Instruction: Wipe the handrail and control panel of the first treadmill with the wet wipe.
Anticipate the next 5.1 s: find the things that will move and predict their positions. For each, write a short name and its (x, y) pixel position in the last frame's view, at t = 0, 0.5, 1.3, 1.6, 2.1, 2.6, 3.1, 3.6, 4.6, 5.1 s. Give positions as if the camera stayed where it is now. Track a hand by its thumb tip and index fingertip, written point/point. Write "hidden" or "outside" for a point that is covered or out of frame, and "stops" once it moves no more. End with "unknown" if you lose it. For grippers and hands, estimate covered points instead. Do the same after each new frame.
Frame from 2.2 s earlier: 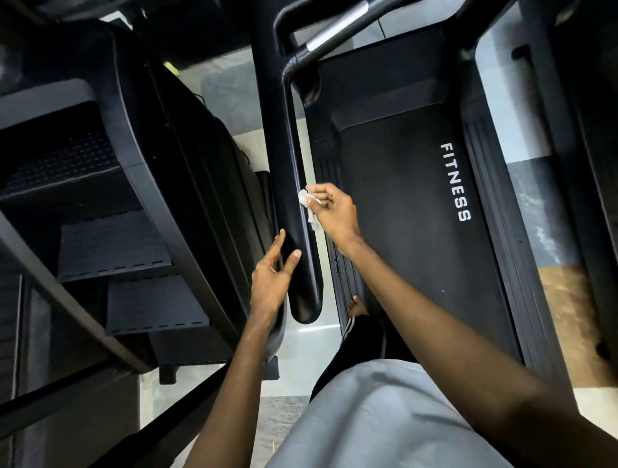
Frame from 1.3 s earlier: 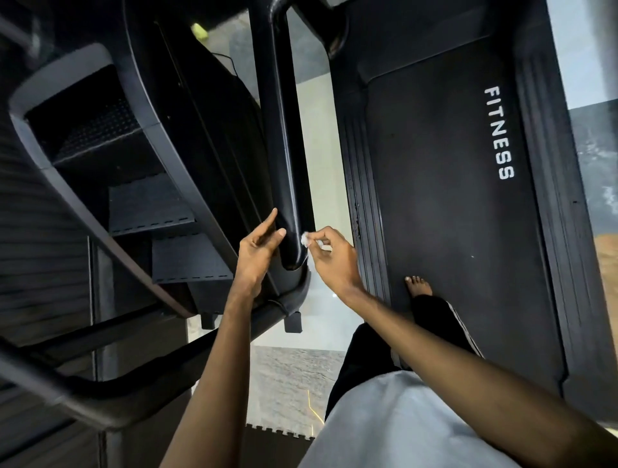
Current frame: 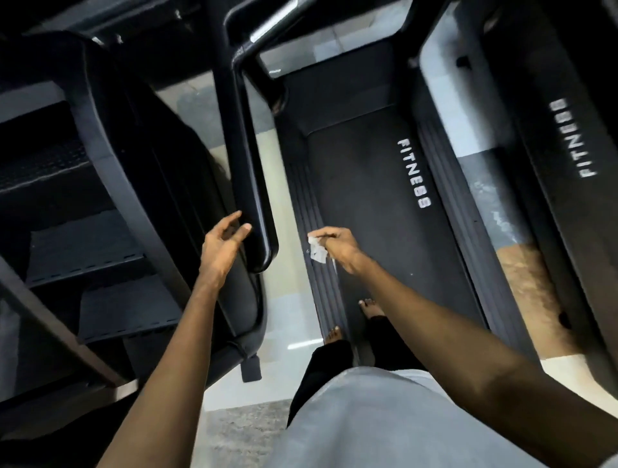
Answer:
white wet wipe: (317, 248) (453, 190) outside outside outside outside outside outside outside outside
left hand: (250, 228)/(244, 213) (303, 142)/(311, 127) outside outside outside outside (609, 30)/outside (616, 30)/outside outside outside
right hand: (316, 244)/(310, 240) (460, 195)/(461, 187) outside outside outside outside outside outside outside outside

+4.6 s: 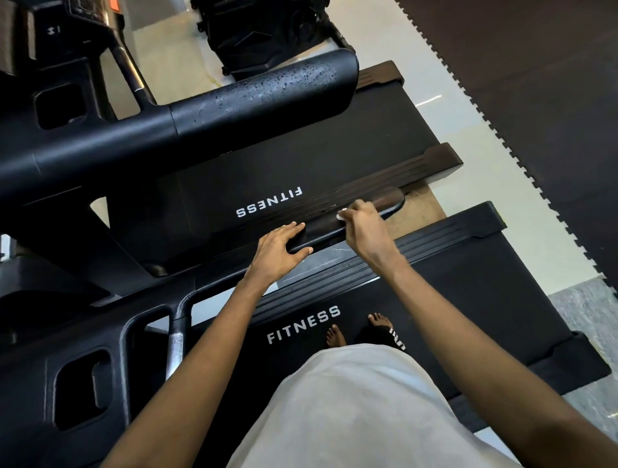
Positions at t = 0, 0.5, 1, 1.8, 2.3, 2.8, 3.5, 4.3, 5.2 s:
white wet wipe: (341, 214) (349, 207) (372, 196) (367, 194) (390, 196) (389, 190) (337, 202) (354, 195) (379, 207)
left hand: (311, 249)/(302, 223) (330, 238)/(317, 215) (336, 235)/(315, 215) (347, 228)/(322, 219) (365, 218)/(331, 218) (371, 213)/(331, 217) (368, 220)/(329, 216) (350, 234)/(321, 219) (343, 239)/(324, 215)
right hand: (350, 217)/(342, 216) (368, 213)/(352, 203) (388, 185)/(369, 191) (375, 189)/(366, 196) (397, 188)/(390, 193) (386, 184)/(380, 185) (341, 202)/(333, 209) (359, 193)/(354, 199) (388, 198)/(378, 203)

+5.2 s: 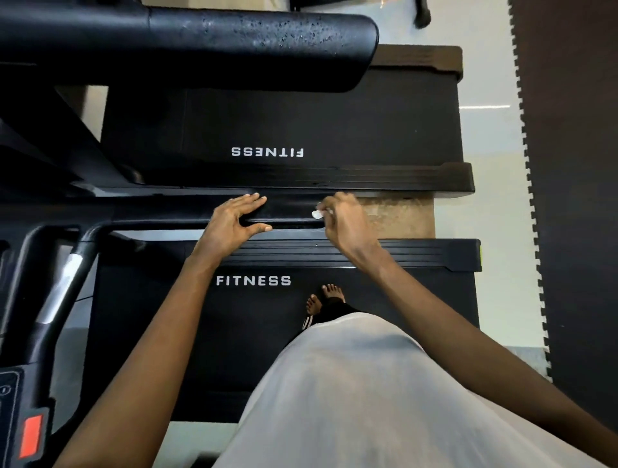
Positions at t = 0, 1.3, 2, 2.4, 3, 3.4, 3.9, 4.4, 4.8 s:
white wet wipe: (318, 213) (311, 230) (308, 233) (289, 211) (264, 206) (236, 205) (228, 199) (258, 191) (280, 193)
left hand: (269, 230)/(264, 198) (241, 225)/(252, 198) (240, 227)/(252, 199) (229, 226)/(240, 197) (202, 226)/(206, 195) (201, 227)/(204, 197) (206, 227)/(205, 194) (205, 222)/(207, 192) (207, 219)/(206, 190)
right hand: (328, 208)/(319, 208) (302, 230)/(304, 231) (306, 235)/(305, 239) (288, 219)/(289, 216) (268, 211)/(268, 207) (242, 210)/(240, 209) (240, 206)/(236, 205) (269, 191)/(264, 192) (281, 193)/(282, 194)

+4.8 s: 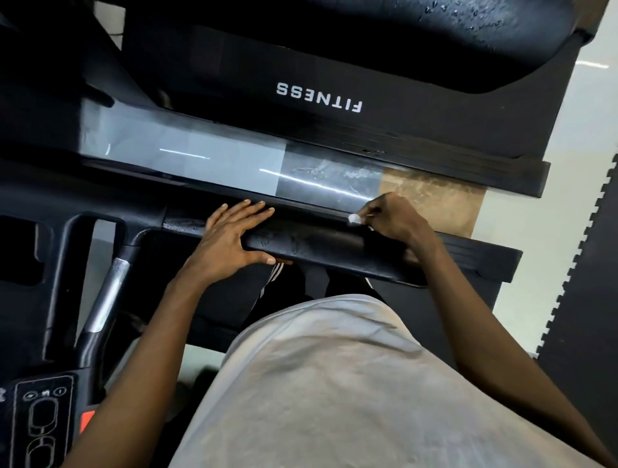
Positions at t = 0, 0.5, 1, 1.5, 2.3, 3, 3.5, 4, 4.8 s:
white wet wipe: (355, 219) (321, 210) (317, 209) (303, 211) (278, 233) (284, 259) (281, 257) (297, 257) (245, 244)
left hand: (276, 259)/(273, 207) (275, 261)/(260, 206) (274, 259)/(259, 205) (272, 258)/(248, 205) (252, 253)/(244, 208) (232, 248)/(237, 206) (231, 249)/(233, 210) (228, 247)/(231, 210) (190, 244)/(195, 218)
right hand: (357, 220)/(357, 221) (326, 213)/(331, 217) (317, 211)/(324, 214) (311, 213)/(316, 216) (288, 245)/(280, 242) (284, 271)/(283, 266) (290, 262)/(288, 264) (305, 261)/(308, 263) (252, 254)/(249, 245)

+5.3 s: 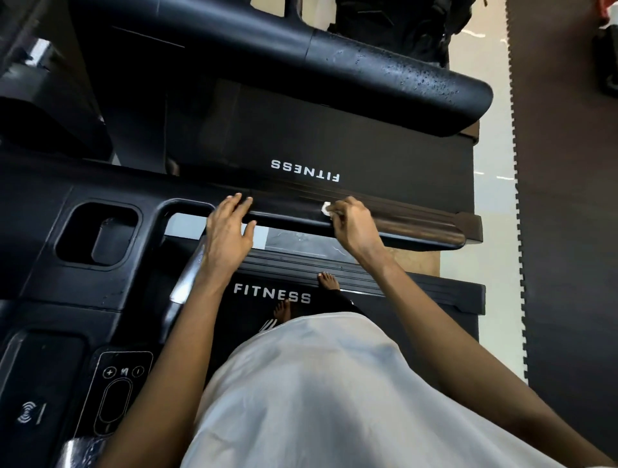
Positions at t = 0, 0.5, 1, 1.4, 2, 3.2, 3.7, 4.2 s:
white wet wipe: (327, 208) (308, 213) (317, 204) (307, 201) (320, 199) (270, 191) (264, 193) (298, 191)
left hand: (248, 222)/(241, 199) (226, 233)/(203, 221) (251, 217)/(205, 218) (261, 214)/(206, 216) (259, 214)/(206, 215) (253, 218)/(206, 217) (224, 237)/(195, 228) (228, 237)/(201, 225)
right hand: (336, 213)/(327, 211) (321, 216)/(312, 216) (331, 213)/(316, 203) (323, 206)/(309, 201) (327, 197)/(313, 199) (285, 208)/(264, 193) (277, 211)/(255, 196) (298, 198)/(282, 189)

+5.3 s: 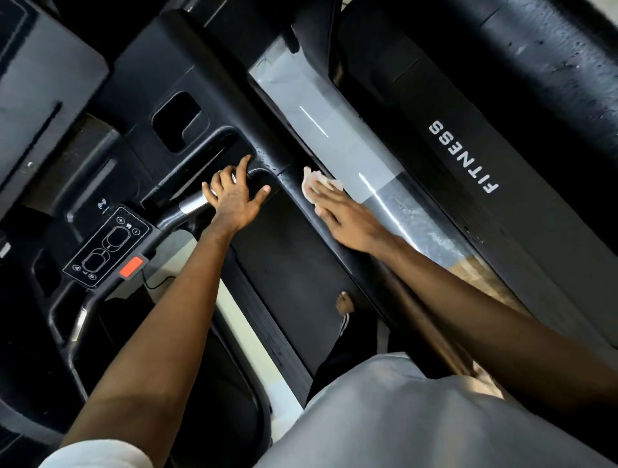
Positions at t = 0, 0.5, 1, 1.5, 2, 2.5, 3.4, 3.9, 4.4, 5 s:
white wet wipe: (318, 184) (296, 200) (310, 220) (329, 254) (322, 252) (319, 244) (299, 190) (309, 187) (283, 164) (261, 152)
left hand: (266, 188)/(246, 158) (230, 205)/(223, 172) (234, 206)/(222, 173) (238, 207)/(223, 173) (238, 209)/(224, 177) (230, 212)/(219, 177) (213, 207)/(212, 179) (220, 197)/(216, 178) (223, 195)/(218, 177) (227, 189)/(222, 173)
right hand: (321, 207)/(310, 183) (308, 228)/(288, 201) (328, 247)/(314, 224) (341, 281)/(330, 256) (336, 288)/(323, 255) (328, 273)/(313, 242) (298, 217)/(300, 188) (303, 195)/(311, 175) (284, 187)/(277, 163) (269, 160)/(260, 149)

